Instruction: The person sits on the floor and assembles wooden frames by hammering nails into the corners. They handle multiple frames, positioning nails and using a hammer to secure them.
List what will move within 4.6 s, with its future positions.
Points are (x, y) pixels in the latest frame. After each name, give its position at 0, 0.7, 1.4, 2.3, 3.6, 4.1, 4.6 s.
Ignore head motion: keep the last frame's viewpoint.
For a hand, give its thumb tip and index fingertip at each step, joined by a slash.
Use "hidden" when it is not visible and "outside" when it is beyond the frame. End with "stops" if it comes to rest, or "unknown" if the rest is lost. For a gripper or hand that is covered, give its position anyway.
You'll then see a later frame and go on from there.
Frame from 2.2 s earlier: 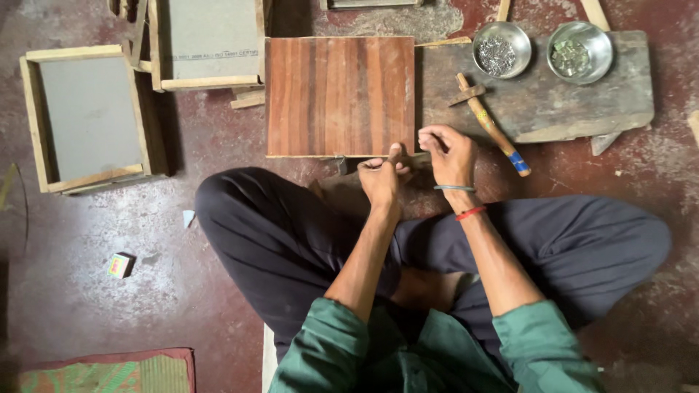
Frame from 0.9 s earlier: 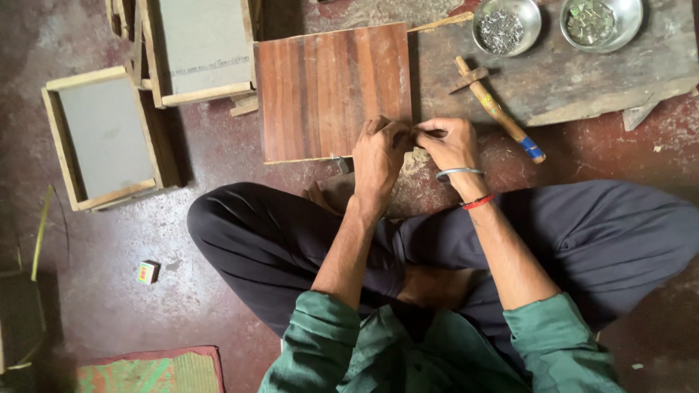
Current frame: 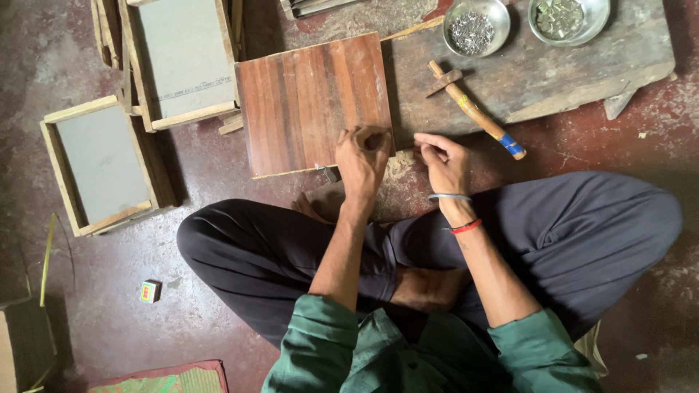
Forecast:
wooden-handled hammer with blue tape: (471, 108) (473, 101) (439, 135) (432, 133) (424, 141) (422, 141) (466, 107)
right hand: (422, 144)/(416, 132) (450, 109)/(450, 87) (414, 126)/(418, 102) (405, 125)/(405, 103) (404, 127)/(400, 106) (400, 129)/(396, 110) (446, 101)/(442, 70)

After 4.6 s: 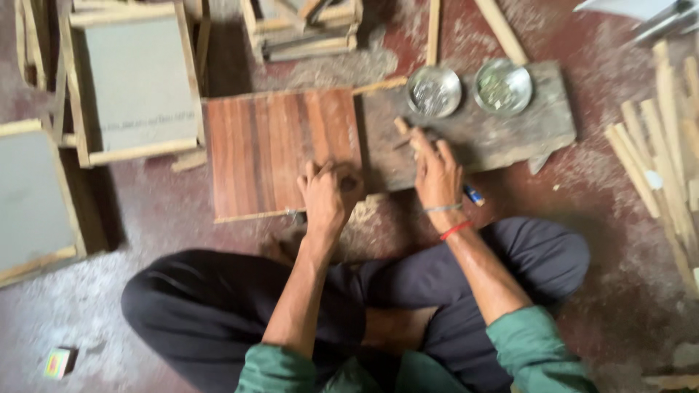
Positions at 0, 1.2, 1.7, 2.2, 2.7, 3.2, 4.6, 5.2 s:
right hand: (419, 153)/(417, 127) (432, 120)/(431, 120) (443, 91)/(443, 88) (453, 87)/(452, 80) (457, 146)/(455, 150) (445, 187)/(453, 189) (372, 180)/(369, 172) (371, 178)/(369, 172)

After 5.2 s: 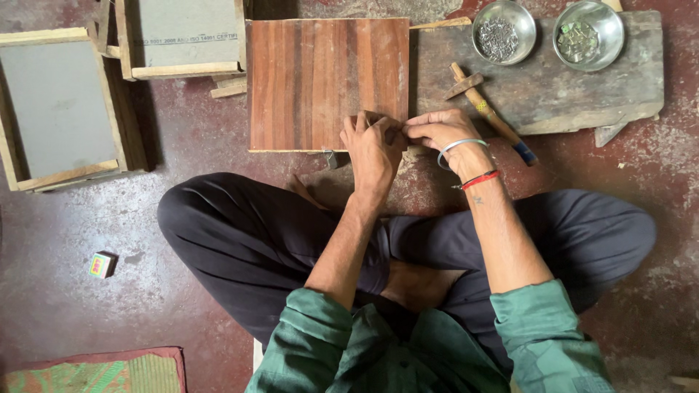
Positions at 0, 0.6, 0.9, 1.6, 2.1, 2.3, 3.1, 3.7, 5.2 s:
wooden-handled hammer with blue tape: (488, 112) (488, 112) (488, 112) (488, 112) (488, 112) (488, 112) (490, 117) (436, 144) (446, 140)
right hand: (411, 131)/(409, 125) (410, 128)/(408, 123) (410, 132)/(410, 124) (414, 128)/(411, 120) (410, 131)/(409, 125) (410, 131)/(409, 125) (471, 114)/(488, 84) (428, 133)/(433, 103) (433, 133)/(435, 106)

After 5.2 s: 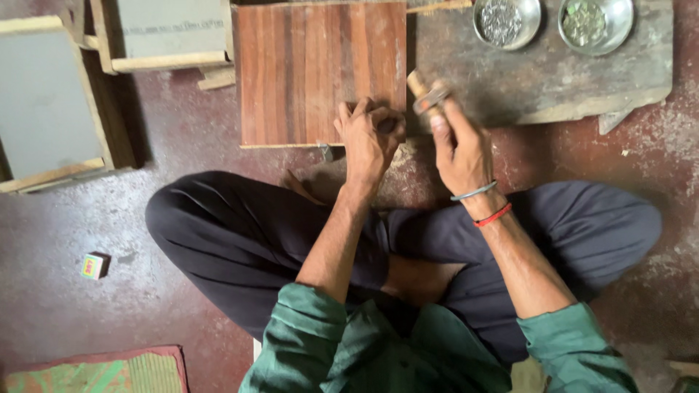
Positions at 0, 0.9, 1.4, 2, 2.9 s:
wooden-handled hammer with blue tape: (448, 128) (443, 132) (446, 136) (453, 120) (463, 112)
left hand: (403, 127)/(399, 116) (403, 128)/(399, 117) (390, 132)/(382, 100) (387, 129)/(383, 95) (388, 127)/(382, 92)
right hand: (434, 120)/(436, 91) (432, 127)/(427, 109) (433, 131)/(436, 105) (440, 125)/(439, 100) (450, 111)/(450, 100)

